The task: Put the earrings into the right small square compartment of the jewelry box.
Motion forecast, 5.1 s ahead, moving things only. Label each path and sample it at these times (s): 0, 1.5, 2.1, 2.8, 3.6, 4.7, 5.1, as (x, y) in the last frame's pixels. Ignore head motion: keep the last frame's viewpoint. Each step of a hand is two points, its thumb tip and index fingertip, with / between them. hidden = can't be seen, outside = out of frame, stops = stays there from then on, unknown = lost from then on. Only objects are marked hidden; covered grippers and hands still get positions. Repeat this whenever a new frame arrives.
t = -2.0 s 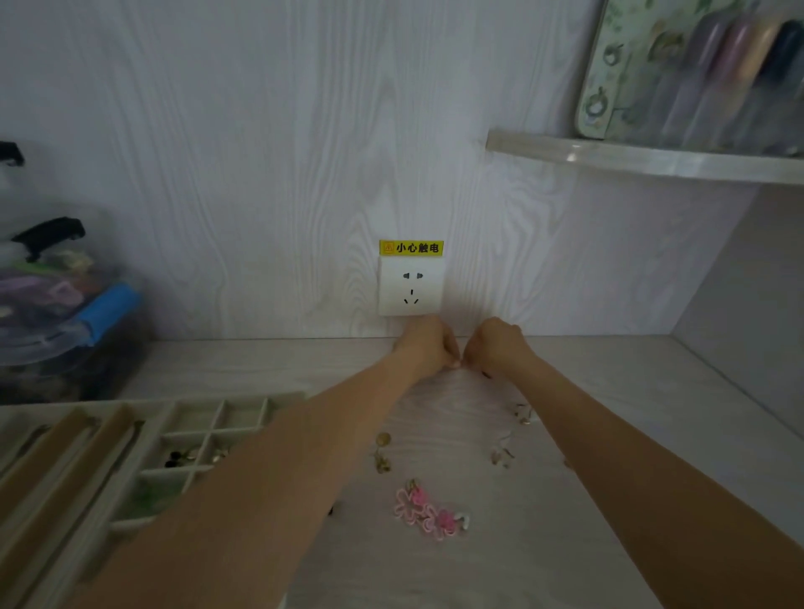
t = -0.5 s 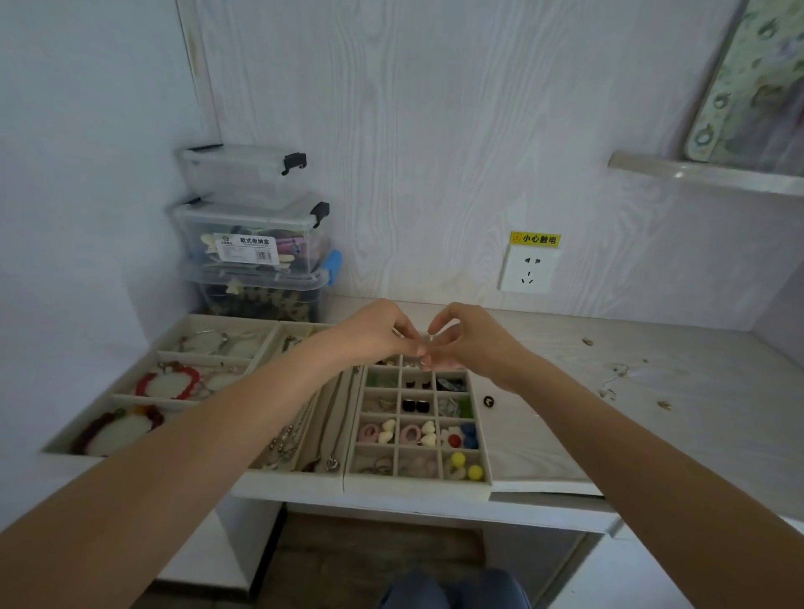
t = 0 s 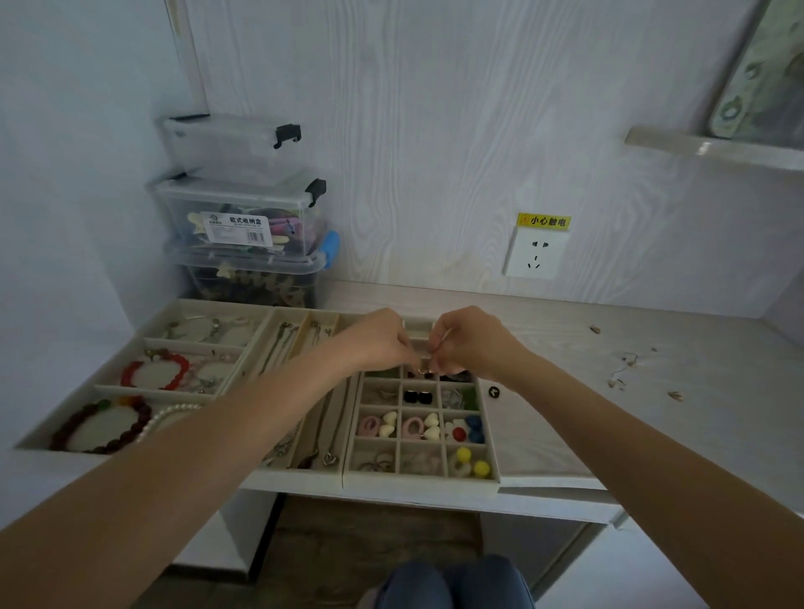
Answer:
left hand: (425, 363)/(409, 366) (395, 356)/(428, 364) (390, 364)/(427, 365) (486, 329)/(497, 327) (599, 330)/(595, 325) (685, 397)/(670, 386) (703, 381)/(699, 368)
right hand: (433, 367)/(430, 354) (446, 366)/(420, 370) (447, 366)/(421, 365) (558, 345)/(535, 325) (589, 324)/(600, 338) (713, 389)/(699, 383) (722, 391)/(709, 380)

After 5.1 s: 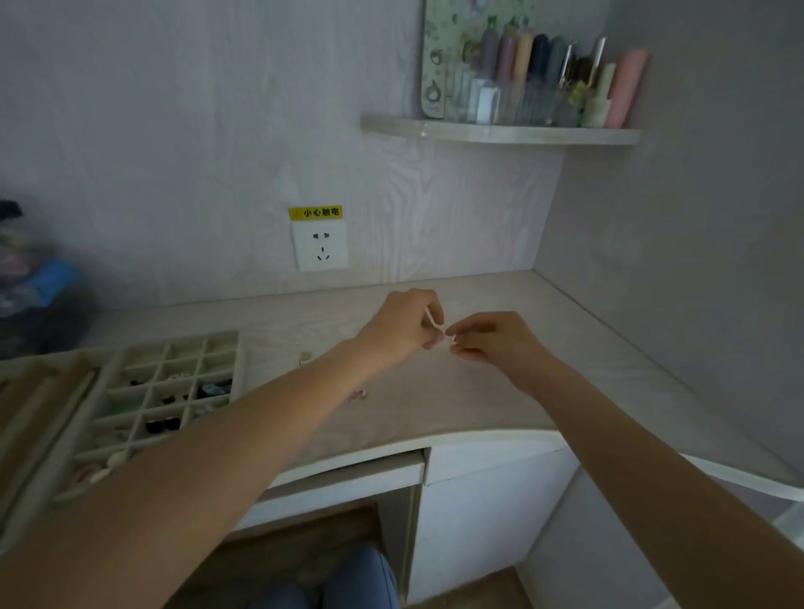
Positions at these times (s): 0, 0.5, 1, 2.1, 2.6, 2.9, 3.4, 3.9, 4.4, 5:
silver heart-shaped earring: (452, 340) (300, 349) (200, 356) (204, 367) stops
silver heart-shaped earring: (438, 329) (226, 317) (131, 332) (138, 345) (142, 344) (152, 337) (173, 336) (190, 331) hidden hidden
left hand: (441, 337)/(439, 325) (228, 316)/(248, 311) (142, 328)/(133, 342) (151, 338)/(146, 341) (156, 341)/(156, 340) (155, 343)/(153, 338) (182, 328)/(168, 306) (202, 335)/(175, 298) (162, 349)/(189, 325) (141, 368)/(201, 333)
right hand: (459, 341)/(448, 334) (305, 347)/(301, 339) (205, 351)/(205, 348) (208, 363)/(209, 361) (211, 366)/(219, 362) (172, 334)/(168, 331) (179, 335)/(186, 333) (198, 336)/(197, 330) (221, 335)/(212, 340) (222, 348)/(218, 350)

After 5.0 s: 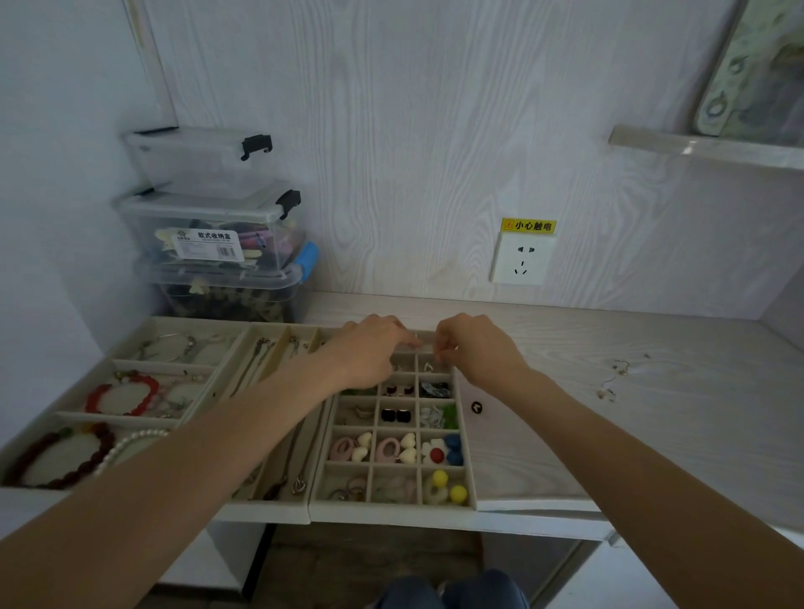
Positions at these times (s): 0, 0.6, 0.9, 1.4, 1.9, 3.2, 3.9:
round black earring: (476, 407) (476, 407) (476, 407) (476, 407) (476, 407) (475, 408) (439, 376)
left hand: (378, 355)/(424, 331) (381, 356)/(426, 339) (379, 354)/(425, 337) (381, 353)/(424, 337) (379, 354)/(424, 339) (383, 378)/(424, 353) (354, 376)/(406, 349)
right hand: (443, 350)/(438, 350) (442, 342)/(435, 347) (448, 350)/(434, 354) (442, 350)/(439, 344) (451, 350)/(449, 339) (473, 402)/(474, 393) (442, 378)/(437, 368)

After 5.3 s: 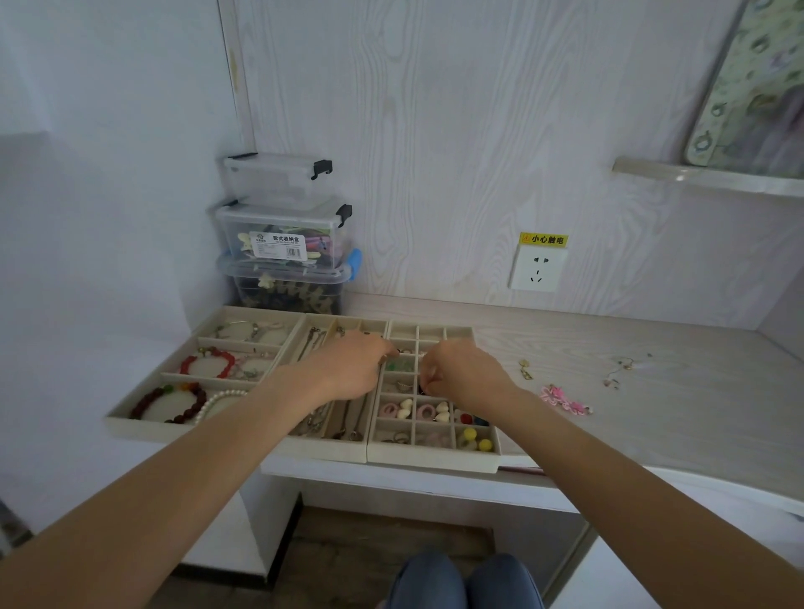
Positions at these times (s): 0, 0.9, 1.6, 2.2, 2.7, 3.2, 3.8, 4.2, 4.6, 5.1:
round black earring: hidden hidden hidden hidden hidden (463, 351) (446, 381) hidden hidden hidden
left hand: (360, 365)/(400, 344) (364, 365)/(405, 346) (383, 363)/(398, 347) (383, 372)/(397, 349) (380, 370)/(401, 335) (380, 372)/(399, 349) (380, 374)/(401, 350) (381, 376)/(392, 362) (373, 377)/(389, 361) (393, 379)/(427, 358)
right hand: (433, 380)/(424, 381) (434, 365)/(435, 365) (529, 365)/(520, 361) (521, 353)/(511, 354) (517, 339)/(502, 342) (464, 354)/(460, 349) (450, 375)/(445, 374) (440, 381)/(431, 386) (444, 378)/(438, 385) (443, 376)/(442, 377)

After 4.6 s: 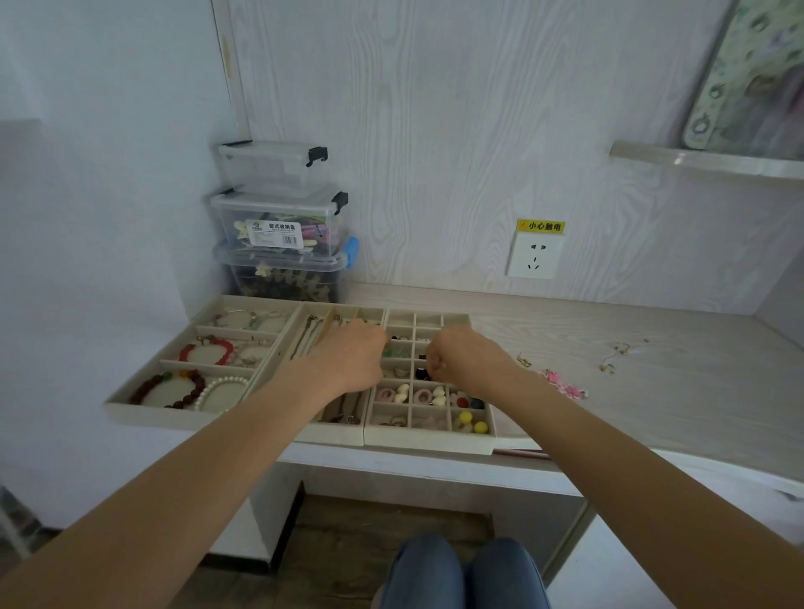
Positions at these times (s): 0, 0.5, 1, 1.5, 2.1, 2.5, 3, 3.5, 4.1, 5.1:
pink flower earring: (553, 378) (553, 378) (553, 378) (553, 378) (553, 378) (553, 378) (553, 378) (547, 377) (484, 301) hidden
pink flower earring: (573, 392) (573, 392) (573, 392) (573, 392) (573, 392) (573, 392) (573, 392) (579, 381) (527, 319) (474, 303)
left hand: (370, 363)/(386, 347) (389, 364)/(423, 343) (406, 368)/(435, 360) (402, 373)/(430, 366) (397, 366)/(429, 353) (409, 361)/(439, 348) (542, 361)/(552, 354) (546, 365)/(543, 361) (482, 290)/(484, 287) (436, 306)/(439, 308)
right hand: (440, 363)/(435, 370) (439, 361)/(438, 362) (441, 363)/(447, 365) (444, 361)/(446, 362) (445, 357)/(444, 353) (459, 341)/(453, 342) (581, 382)/(572, 374) (577, 379)/(587, 373) (521, 327)/(518, 315) (472, 297)/(472, 293)

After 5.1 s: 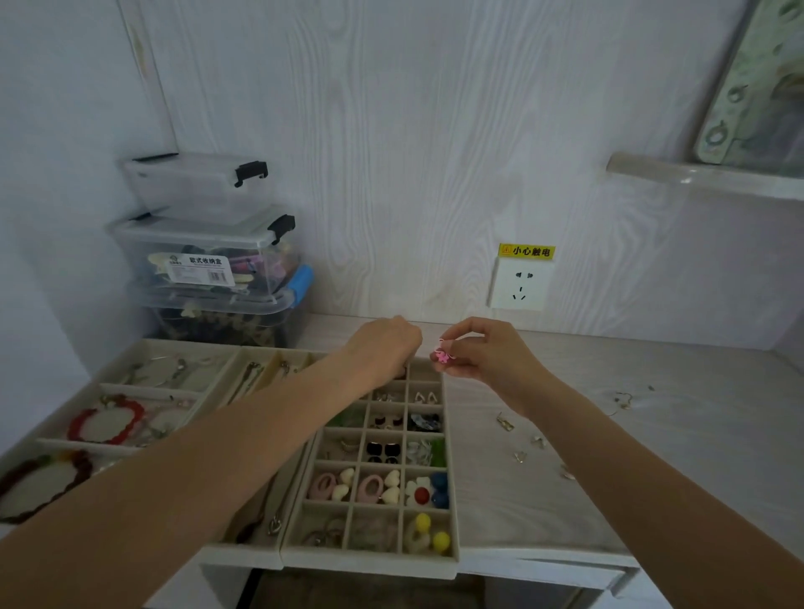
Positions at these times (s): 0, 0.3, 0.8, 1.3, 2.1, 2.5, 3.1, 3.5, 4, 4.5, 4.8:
pink flower earring: (442, 357) (446, 359) (443, 359) (446, 364) (442, 368) (445, 369) (443, 368) (422, 354) (393, 350) stops
left hand: (401, 351)/(405, 353) (400, 362)/(399, 368) (405, 354)/(402, 354) (406, 361)/(401, 360) (400, 362)/(400, 360) (397, 362)/(406, 361) (395, 364)/(412, 353) (426, 359)/(430, 344) (395, 337)/(400, 335) (386, 332)/(383, 317) (385, 345)/(384, 317)
right hand: (440, 347)/(440, 342) (444, 349)/(445, 343) (440, 350)/(441, 345) (443, 356)/(442, 352) (439, 359)/(438, 355) (442, 360)/(441, 356) (446, 363)/(443, 356) (422, 355)/(424, 344) (389, 346)/(380, 342) (386, 339)/(381, 340) (392, 338)/(387, 338)

